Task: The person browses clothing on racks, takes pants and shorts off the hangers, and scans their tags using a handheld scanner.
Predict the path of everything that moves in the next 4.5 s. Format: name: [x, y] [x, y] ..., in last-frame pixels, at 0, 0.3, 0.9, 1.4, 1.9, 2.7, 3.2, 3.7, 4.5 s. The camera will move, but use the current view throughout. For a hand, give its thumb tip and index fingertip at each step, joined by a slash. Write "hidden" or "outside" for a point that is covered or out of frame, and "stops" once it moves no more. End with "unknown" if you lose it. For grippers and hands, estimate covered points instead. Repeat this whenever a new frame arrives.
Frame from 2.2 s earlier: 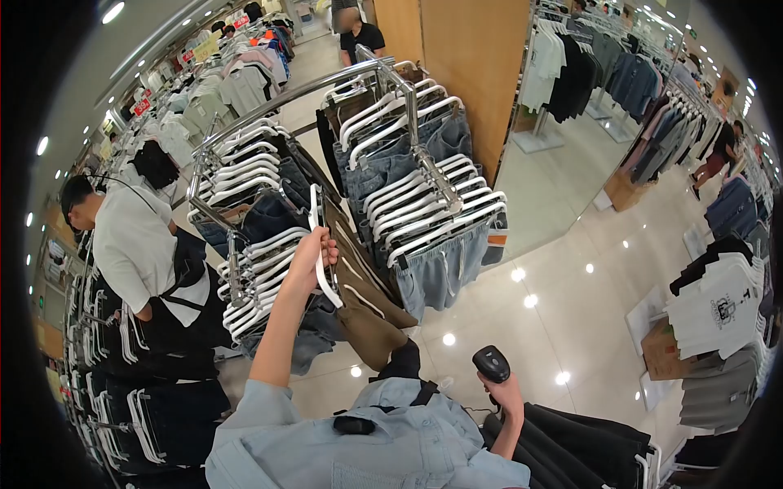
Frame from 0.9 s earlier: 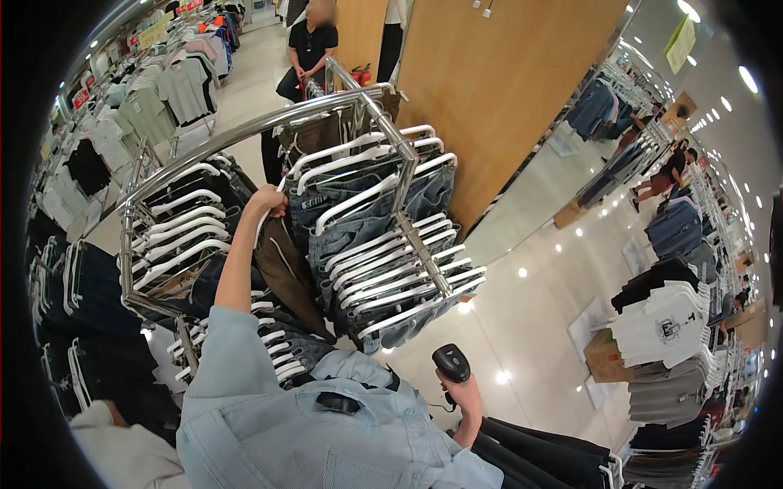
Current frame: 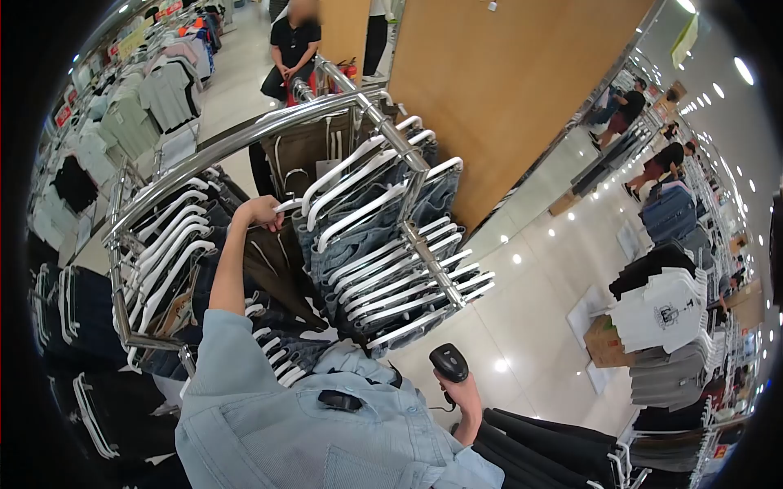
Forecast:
brown pants on white hanger: [279, 263] [278, 239] [275, 242] [282, 253] [283, 213] [315, 172] [311, 161] stops
left hand: [274, 219]/[278, 226] [283, 190]/[288, 198] [271, 209]/[279, 209] [269, 222]/[272, 226] [302, 148]/[304, 154] [331, 131]/[332, 118] [376, 184]/[366, 146] [361, 182]/[369, 159] [384, 177]/[382, 160]

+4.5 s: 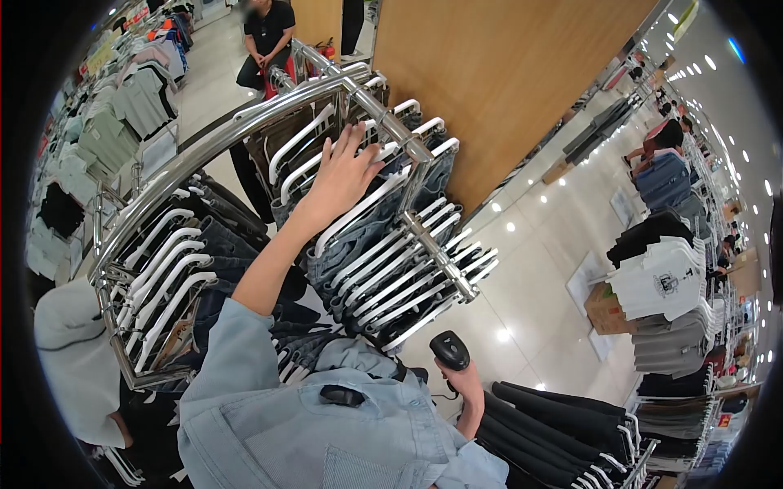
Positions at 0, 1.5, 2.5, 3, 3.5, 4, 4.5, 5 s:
left hand: [380, 167]/[375, 148] [372, 174]/[365, 164] [375, 168]/[376, 142] [377, 175]/[385, 151] [385, 177]/[385, 161] [387, 185]/[386, 158] [380, 207]/[379, 168] [407, 351]/[408, 319]

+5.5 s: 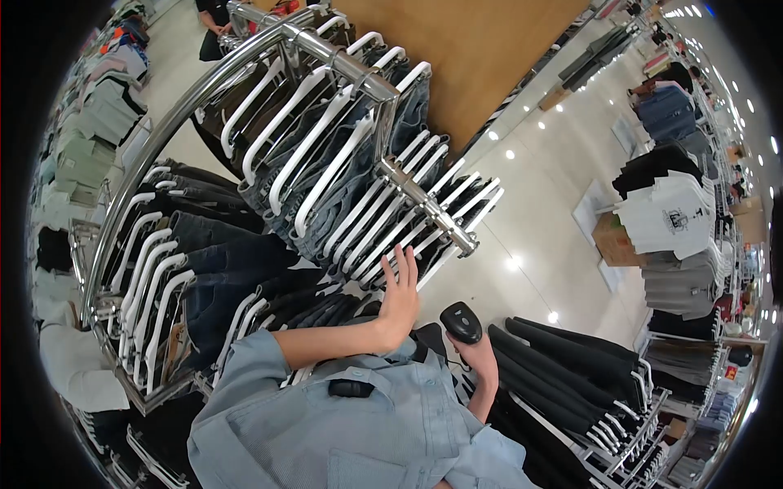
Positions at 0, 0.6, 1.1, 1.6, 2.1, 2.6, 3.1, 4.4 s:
black handheld barcode scanner: [461, 324] [500, 362] [517, 387] [524, 401] [525, 405] [521, 407] stops
light blue denim shorts on hanger: hidden [443, 250] [443, 250] [432, 267] [418, 258] [419, 285] [420, 273] [414, 276]
left hand: [403, 298]/[400, 276] [415, 298]/[408, 274] [417, 308]/[412, 291] [417, 316]/[394, 303] [393, 286]/[380, 278] [398, 302]/[404, 300] [399, 309]/[406, 304] [410, 336]/[400, 331]
right hand: [448, 333]/[455, 339] [488, 373]/[492, 374] [507, 399]/[511, 399] [514, 411]/[517, 410] [514, 415]/[516, 414] stops

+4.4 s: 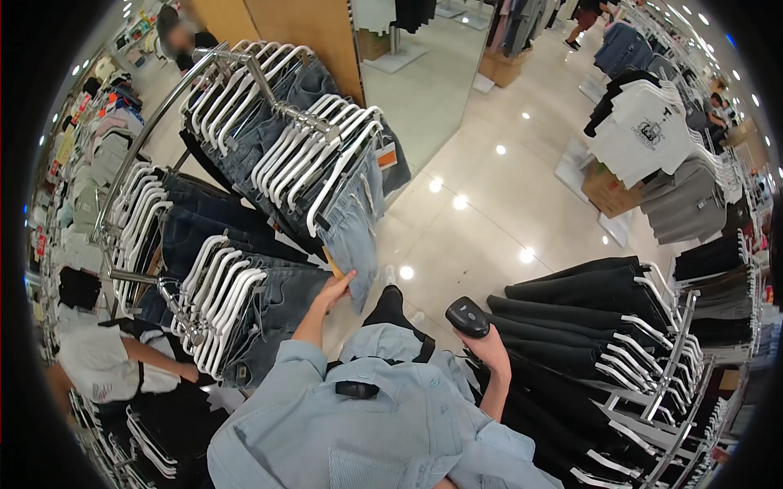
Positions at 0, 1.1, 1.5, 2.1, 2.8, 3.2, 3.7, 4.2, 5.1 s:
black handheld barcode scanner: [467, 318] [477, 331] [481, 343] [434, 312] [400, 318] [402, 325] [402, 296] [453, 303] [562, 350]
light blue denim shorts on hanger: [355, 220] [355, 218] [362, 215] [364, 214] [361, 213] [360, 212] [361, 208] [366, 211] [458, 189]
left hand: [352, 270]/[350, 275] [351, 269]/[347, 263] [368, 260]/[366, 261] [357, 269]/[358, 270] [360, 268]/[359, 276] [361, 261]/[359, 274] [356, 263]/[355, 277] [371, 269]/[368, 280] [581, 298]/[574, 307]
right hand: [456, 330]/[464, 336] [465, 344]/[469, 338] [468, 353]/[472, 349] [420, 327]/[429, 326] [385, 330]/[393, 329] [386, 333]/[389, 343] [390, 308]/[398, 307] [440, 316]/[445, 313] [552, 355]/[552, 352]

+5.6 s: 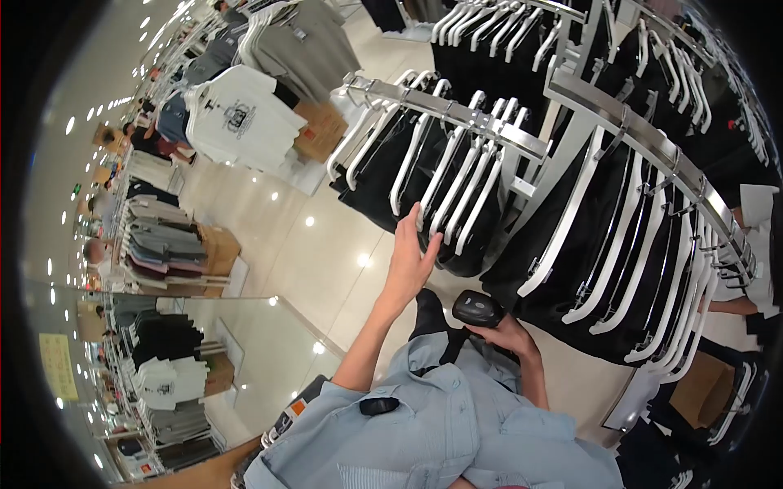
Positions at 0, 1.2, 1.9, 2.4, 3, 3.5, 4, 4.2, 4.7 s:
black handheld barcode scanner: [478, 309] [456, 295] [480, 312] [477, 312] [479, 310] stops
left hand: [436, 236]/[416, 207] [379, 197]/[347, 171] [378, 157]/[369, 170] [380, 157]/[374, 173] [381, 157]/[378, 167] [383, 156]/[380, 169] [384, 156]/[382, 169] [384, 156]/[383, 172] [381, 183]/[382, 185]
right hand: [467, 329]/[470, 312] [445, 312]/[451, 307] [467, 330]/[475, 324] stops

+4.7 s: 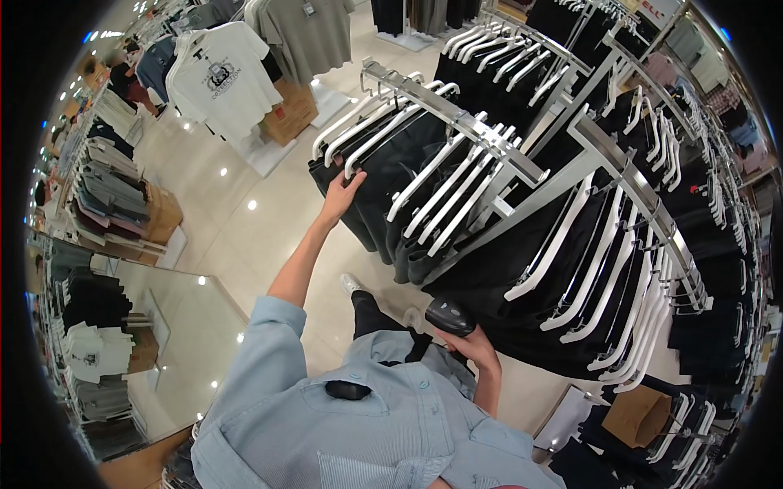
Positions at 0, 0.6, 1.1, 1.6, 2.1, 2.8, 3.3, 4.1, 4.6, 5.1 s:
black handheld barcode scanner: [450, 317] [443, 312] [448, 314] [449, 317] [445, 309] [432, 293] [440, 307] [414, 311] [414, 307] [425, 301]
dark gray trousers on white hanger: [385, 181] [377, 188] [380, 190] [385, 190] [385, 191] [392, 190] [384, 205] [276, 278] [279, 287] [231, 316]
left hand: [363, 173]/[361, 176] [356, 180]/[358, 180] [360, 182]/[362, 186] [372, 203]/[371, 201] [368, 202]/[358, 202] [408, 143]/[401, 153] [400, 154]/[394, 173] [199, 317]/[216, 329] [205, 318]/[220, 330] [120, 275]/[121, 280]
right hand: [435, 332]/[441, 326] [429, 329]/[433, 321] [433, 331]/[437, 324] [436, 334]/[441, 322] [431, 326]/[437, 319] [419, 311]/[424, 306] [427, 326]/[433, 317] [406, 331]/[412, 330] [406, 326]/[410, 320] [414, 318]/[419, 319]

